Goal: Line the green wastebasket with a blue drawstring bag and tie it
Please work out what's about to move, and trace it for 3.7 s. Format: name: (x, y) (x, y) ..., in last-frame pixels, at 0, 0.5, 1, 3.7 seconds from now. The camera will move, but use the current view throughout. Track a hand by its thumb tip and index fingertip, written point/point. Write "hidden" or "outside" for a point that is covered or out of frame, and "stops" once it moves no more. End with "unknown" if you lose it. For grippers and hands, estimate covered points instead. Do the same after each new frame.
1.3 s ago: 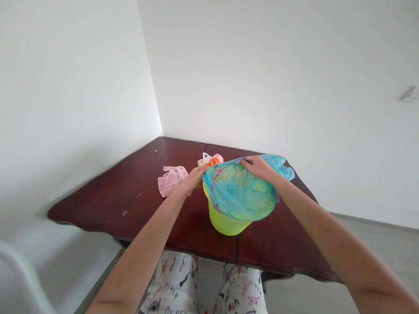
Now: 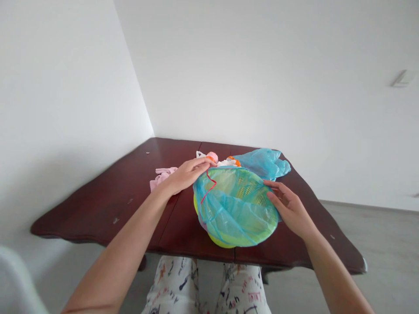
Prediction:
left hand: (210, 166)/(215, 168) (221, 167)/(216, 172) unknown
right hand: (267, 191)/(262, 184) (279, 198)/(268, 188) (260, 250)/(256, 245) (222, 210)/(234, 212)

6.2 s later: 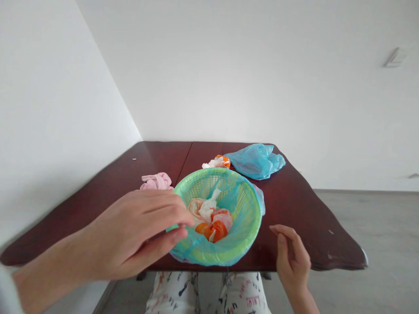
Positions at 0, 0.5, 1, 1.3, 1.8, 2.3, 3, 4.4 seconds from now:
blue bag with red drawstring: (219, 218) (215, 219) (216, 216) (213, 221) (215, 212) (215, 206) (213, 211) (217, 196)
left hand: (182, 232)/(195, 229) (172, 241)/(171, 240) (170, 240)/(174, 243) (162, 248)/(166, 251) (177, 218)/(181, 218) (197, 235)/(201, 241) (214, 285)/(205, 239) (185, 238)/(190, 205)

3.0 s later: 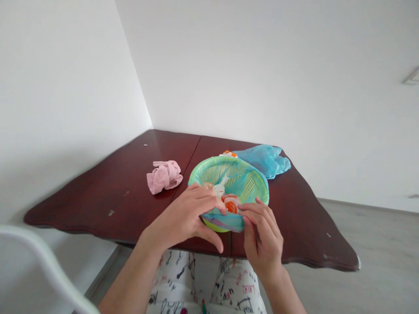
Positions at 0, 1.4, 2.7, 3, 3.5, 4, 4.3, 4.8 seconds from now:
blue bag with red drawstring: (229, 196) (229, 186) (223, 177) (224, 175) (226, 182) (223, 182) (220, 181) (229, 184)
knotted orange, pink and white plastic wad: (224, 198) (228, 203) (222, 202) (223, 203) (226, 202) (227, 204) (227, 205) (228, 208)
left hand: (232, 254)/(223, 218) (206, 215)/(208, 189) (183, 127)/(185, 127) (177, 134)/(174, 129) (208, 205)/(213, 203) (242, 209)/(243, 209) (235, 192)/(244, 185) (184, 143)/(162, 169)
right hand: (247, 218)/(238, 217) (256, 161)/(252, 168) (255, 153)/(257, 150) (272, 155)/(280, 157) (274, 199)/(281, 207) (254, 224)/(252, 228) (272, 233)/(263, 239) (317, 172)/(322, 141)

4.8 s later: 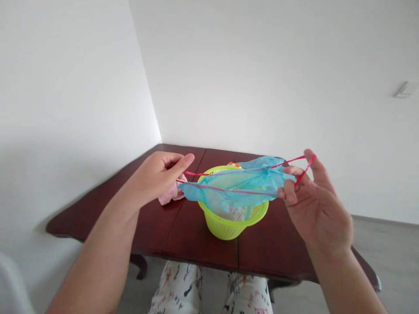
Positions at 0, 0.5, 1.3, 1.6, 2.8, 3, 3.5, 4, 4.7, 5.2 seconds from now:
blue bag with red drawstring: (234, 191) (237, 186) (236, 196) (234, 191) (254, 200) (249, 196) (233, 194) (231, 199) (237, 210) (227, 207)
left hand: (197, 156)/(178, 178) (238, 153)/(223, 108) (246, 148)/(253, 166) (235, 144)/(247, 156) (258, 193)/(282, 187) (234, 189)/(253, 204) (221, 173)/(218, 172) (211, 187)/(211, 207) (245, 198)/(247, 196) (230, 184)/(231, 180)
right hand: (308, 179)/(309, 153) (270, 162)/(273, 138) (265, 165)/(279, 188) (240, 197)/(248, 211) (260, 154)/(259, 167) (290, 146)/(287, 163) (287, 158)/(272, 167) (264, 172)/(249, 168) (240, 172)/(231, 176) (225, 185)/(233, 198)

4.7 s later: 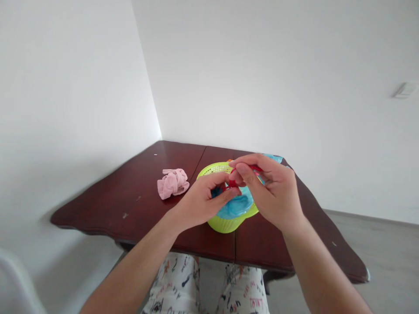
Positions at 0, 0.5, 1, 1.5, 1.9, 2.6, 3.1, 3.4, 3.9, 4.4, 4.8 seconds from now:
blue bag with red drawstring: (234, 201) (226, 200) (225, 200) (224, 202) (224, 201) (223, 208) (224, 204) (227, 204) (227, 201) (224, 202) (228, 201)
left hand: (242, 191)/(244, 189) (228, 177)/(229, 174) (222, 181)/(220, 191) (216, 175)/(214, 192) (215, 177)/(216, 189) (228, 199)/(217, 194) (220, 200)/(221, 193) (216, 209)/(227, 192) (216, 227)/(227, 188) (223, 183)/(227, 176) (238, 227)/(233, 173)
right hand: (237, 165)/(229, 169) (224, 178)/(230, 192) (222, 193)/(226, 201) (218, 193)/(224, 200) (218, 195)/(220, 203) (226, 193)/(226, 202) (226, 197)/(228, 201) (231, 196)/(238, 202) (232, 194)/(238, 201) (228, 193)/(226, 181) (237, 180)/(231, 192)

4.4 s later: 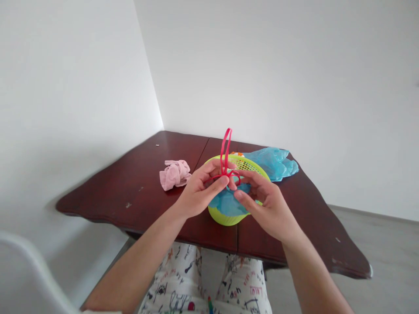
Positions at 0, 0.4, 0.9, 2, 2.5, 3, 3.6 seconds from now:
green mesh wastebasket: (233, 190) (233, 190) (233, 190) (222, 186) (227, 172) stops
blue bag with red drawstring: (229, 196) (233, 196) (237, 185) (298, 112) (274, 141) (243, 148) (244, 153)
knotted orange, pink and white plastic wad: hidden hidden hidden (281, 146) (269, 156) (258, 158) (249, 160)
crumpled white and orange plastic bag: (238, 154) (238, 154) (238, 154) (238, 154) (238, 154) (216, 150) (210, 152)
left hand: (231, 178)/(234, 170) (247, 226)/(242, 167) (244, 197)/(242, 192) (211, 214)/(217, 182) (216, 168)/(216, 160) (205, 162)/(206, 167) (202, 161)/(203, 166)
right hand: (235, 188)/(233, 176) (246, 175)/(238, 188) (229, 186)/(234, 182) (297, 113)/(350, 58) (269, 131)/(280, 107) (248, 143)/(244, 136) (264, 171)/(270, 167)

